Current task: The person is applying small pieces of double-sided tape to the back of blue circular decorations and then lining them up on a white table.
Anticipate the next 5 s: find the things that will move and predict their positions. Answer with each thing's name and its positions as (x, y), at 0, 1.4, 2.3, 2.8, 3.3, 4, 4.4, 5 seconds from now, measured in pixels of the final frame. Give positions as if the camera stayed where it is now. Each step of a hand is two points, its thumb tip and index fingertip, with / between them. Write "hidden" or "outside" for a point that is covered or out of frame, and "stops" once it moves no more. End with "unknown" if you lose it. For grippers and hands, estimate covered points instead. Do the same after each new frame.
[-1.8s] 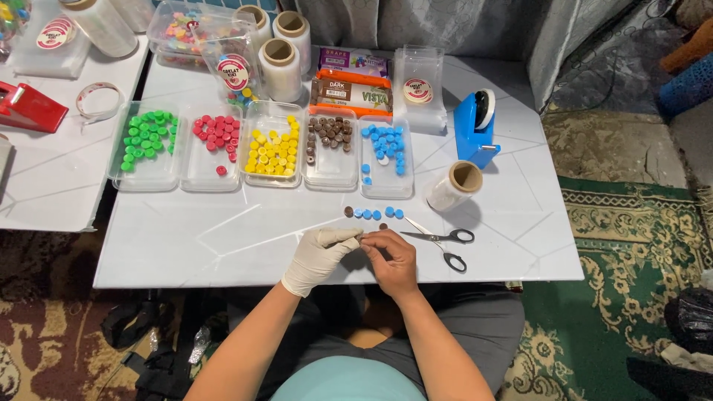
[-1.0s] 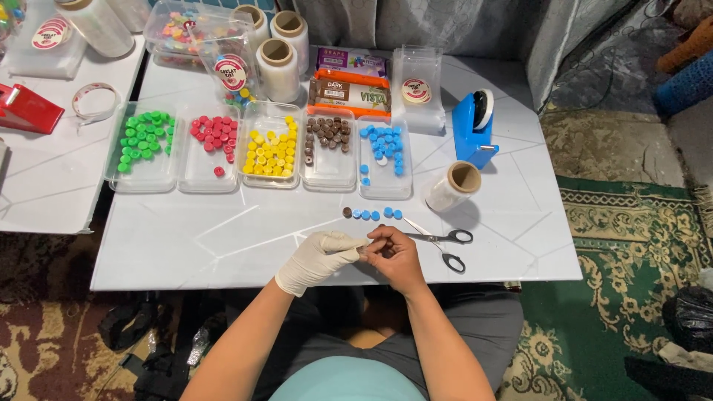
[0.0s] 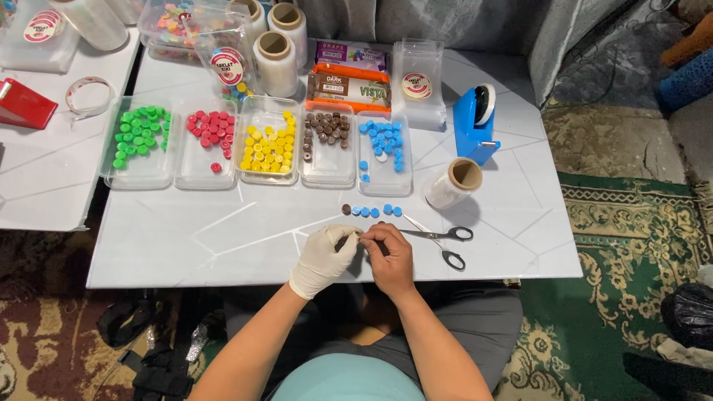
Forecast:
left hand: (357, 234)/(360, 235) (366, 246)/(361, 228) (372, 243)/(368, 228) (369, 238)/(365, 226) (364, 240)/(358, 229) (363, 235)/(360, 225) stops

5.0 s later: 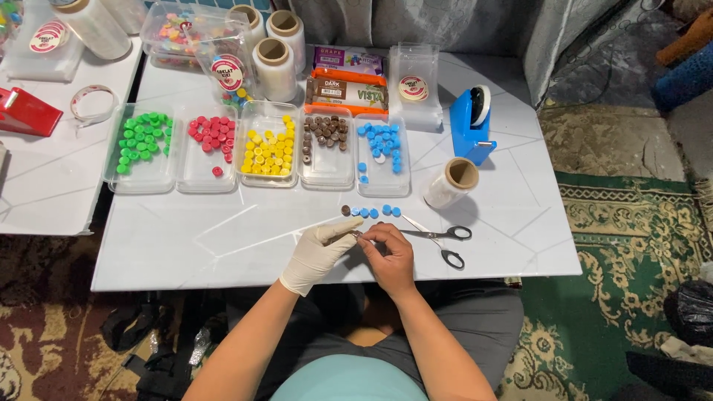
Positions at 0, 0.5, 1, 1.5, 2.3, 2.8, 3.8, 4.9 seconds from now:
right hand: (360, 238)/(364, 237) (362, 238)/(361, 238) (362, 239)/(361, 244) (358, 241)/(356, 240) (359, 237)/(359, 235) (354, 243)/(359, 237) (509, 151)/(513, 140) (490, 149)/(486, 151)

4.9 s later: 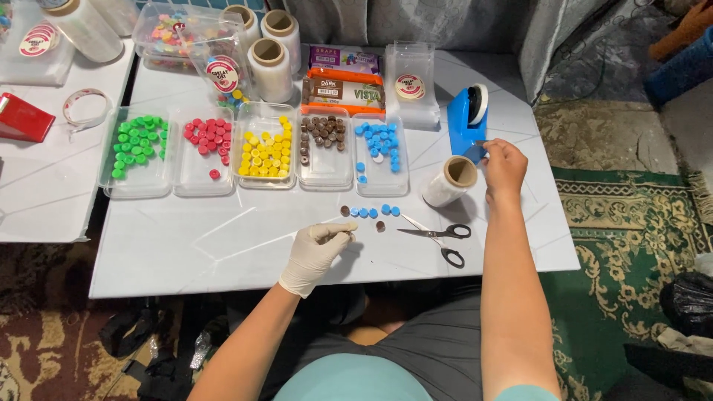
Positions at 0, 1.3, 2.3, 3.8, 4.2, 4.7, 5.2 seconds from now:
small piece of clear tape: (482, 146) (395, 227) (357, 227) (361, 228) (358, 230) (354, 232) hidden
right hand: (488, 145)/(484, 148) (397, 228)/(395, 224) (356, 237)/(355, 227) (357, 243)/(354, 223) (354, 245)/(355, 224) (352, 241)/(352, 227) (354, 236)/(356, 228)

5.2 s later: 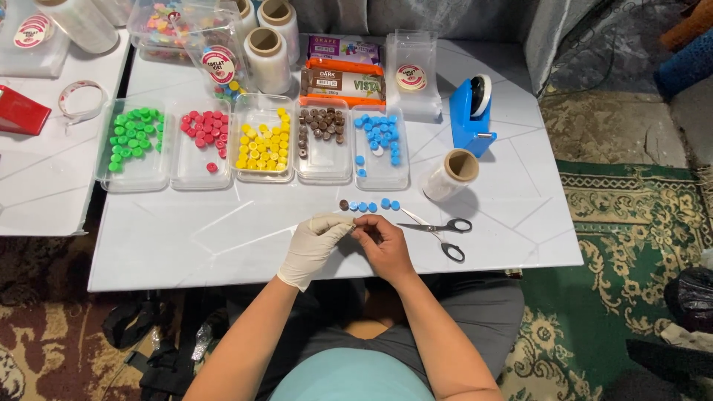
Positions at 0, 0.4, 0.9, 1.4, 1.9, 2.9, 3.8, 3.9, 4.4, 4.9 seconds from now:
left hand: (355, 224)/(354, 218) (353, 223)/(352, 216) (354, 225)/(354, 218) (358, 226)/(355, 216) (354, 227)/(353, 208) (350, 228)/(349, 214) (366, 236)/(363, 221) (362, 237)/(359, 223) (360, 234)/(354, 222) (356, 231)/(344, 208)

